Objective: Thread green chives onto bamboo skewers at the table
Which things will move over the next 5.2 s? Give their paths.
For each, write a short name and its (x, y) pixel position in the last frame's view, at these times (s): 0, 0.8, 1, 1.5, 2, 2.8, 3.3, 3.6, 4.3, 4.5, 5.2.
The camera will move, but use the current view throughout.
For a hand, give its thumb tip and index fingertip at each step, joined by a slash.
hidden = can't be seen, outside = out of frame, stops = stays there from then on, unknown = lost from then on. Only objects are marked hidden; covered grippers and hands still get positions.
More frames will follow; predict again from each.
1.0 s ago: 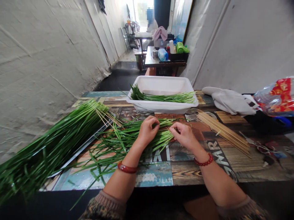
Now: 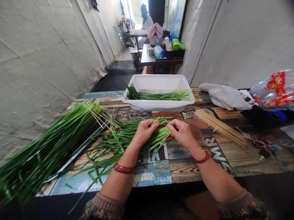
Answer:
left hand: (160, 123)/(160, 128) (160, 123)/(160, 128) (160, 123)/(159, 125) (163, 125)/(162, 127) (163, 125)/(162, 125) (164, 125)/(163, 126) (165, 126)/(164, 128) (165, 126)/(164, 128) (162, 125)/(162, 126) stops
right hand: (168, 125)/(167, 128) (168, 125)/(166, 128) (168, 126)/(167, 128) (167, 126)/(163, 126) (167, 126)/(163, 125) (168, 126)/(163, 125) (167, 126)/(165, 122) (167, 127)/(165, 119) (168, 127)/(166, 125) (167, 126)/(165, 124) (168, 126)/(164, 124)

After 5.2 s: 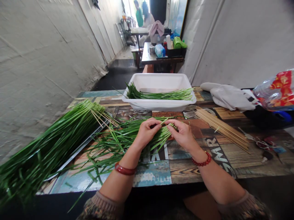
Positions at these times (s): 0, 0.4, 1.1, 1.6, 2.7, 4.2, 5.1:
bamboo skewer threaded with green chives: (158, 138) (159, 138) (159, 139) (158, 140) (152, 127) (135, 153) (130, 147)
left hand: (163, 125)/(164, 126) (163, 126)/(164, 127) (163, 126)/(164, 128) (164, 127)/(166, 130) (161, 124)/(160, 117) (153, 151)/(155, 143) (130, 166)/(143, 136)
right hand: (168, 126)/(164, 124) (168, 126)/(165, 124) (169, 127)/(165, 117) (167, 126)/(167, 123) (171, 124)/(166, 124) (161, 144)/(157, 146) (168, 132)/(161, 131)

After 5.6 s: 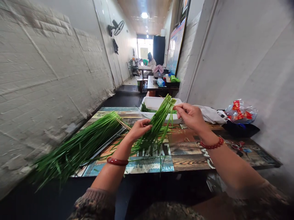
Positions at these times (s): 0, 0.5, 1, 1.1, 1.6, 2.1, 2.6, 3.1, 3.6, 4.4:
bamboo skewer threaded with green chives: (157, 122) (157, 127) (157, 122) (157, 121) (154, 129) (155, 143) (164, 148) (164, 147) (162, 138) (164, 138)
left hand: (154, 127)/(153, 127) (162, 124)/(164, 118) (163, 132)/(164, 123) (161, 129)/(160, 125) (155, 137)/(155, 133) (155, 140)/(154, 131) (165, 133)/(167, 134) (167, 132)/(168, 134) (165, 125)/(166, 126) (166, 126)/(167, 127)
right hand: (175, 109)/(172, 112) (171, 113)/(167, 117) (169, 108)/(167, 112) (172, 106)/(168, 109) (170, 128)/(169, 126) (169, 135)/(170, 139) (173, 137)/(173, 140) (173, 136)/(172, 138) (169, 127)/(168, 128) (170, 128)/(167, 128)

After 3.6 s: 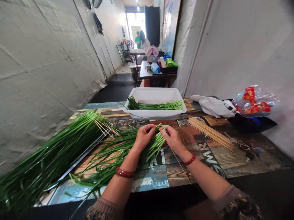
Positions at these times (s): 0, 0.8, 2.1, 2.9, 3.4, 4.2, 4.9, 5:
left hand: (156, 128)/(158, 128) (158, 130)/(160, 130) (158, 131)/(159, 133) (161, 134)/(162, 138) (155, 130)/(157, 130) (155, 124)/(155, 124) (156, 133)/(155, 132) (154, 129)/(154, 130)
right hand: (162, 132)/(160, 131) (163, 133)/(159, 131) (163, 134)/(161, 127) (163, 132)/(163, 132) (162, 135)/(162, 136) stops

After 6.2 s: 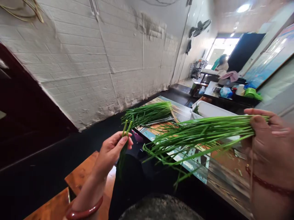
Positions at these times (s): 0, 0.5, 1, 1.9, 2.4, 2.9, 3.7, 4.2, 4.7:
bamboo skewer threaded with green chives: (211, 131) (148, 147) (170, 134) (194, 138) (188, 140) (145, 103) (127, 56) (110, 58) (108, 53)
few loose green chive stalks: (124, 141) (120, 144) (146, 121) (196, 124) (160, 133) (109, 127) (120, 55) (109, 56) (109, 53)
left hand: (128, 137)/(131, 137) (123, 145)/(127, 146) (148, 124)/(148, 130) (202, 127)/(198, 129) (167, 132)/(166, 132) (112, 122)/(114, 122) (125, 55)/(127, 58) (113, 55)/(112, 59) (110, 52)/(110, 55)
right hand: (247, 113)/(246, 111) (155, 132)/(154, 130) (191, 119)/(186, 116) (210, 131)/(206, 131) (210, 130)/(207, 128) (155, 82)/(154, 80) (130, 54)/(127, 54) (115, 57)/(117, 55) (112, 51)/(111, 52)

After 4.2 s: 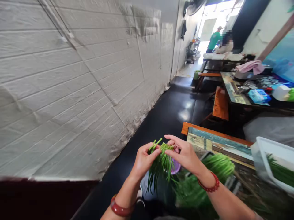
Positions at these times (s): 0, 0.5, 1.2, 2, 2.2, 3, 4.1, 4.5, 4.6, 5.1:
bamboo skewer threaded with green chives: (162, 160) (128, 113) (158, 75) (179, 59) (189, 54) (203, 47) (197, 49) (194, 56) stops
few loose green chive stalks: (152, 149) (126, 108) (155, 72) (176, 58) (184, 55) (200, 48) (196, 49) (195, 56) (194, 57) (192, 58)
left hand: (161, 147)/(158, 150) (130, 108)/(129, 112) (157, 71)/(159, 74) (178, 57)/(178, 60) (185, 54)/(185, 56) (201, 47)/(201, 49) (196, 48)/(196, 50) (194, 56)/(195, 57) (194, 57)/(194, 58) (192, 58)/(192, 59)
right hand: (165, 149)/(164, 137) (133, 109)/(131, 109) (163, 72)/(163, 73) (184, 56)/(184, 57) (190, 53)/(190, 53) (206, 46)/(205, 46) (197, 48)/(196, 49) (194, 55)/(193, 55) (194, 55)/(193, 56) (193, 57)/(192, 57)

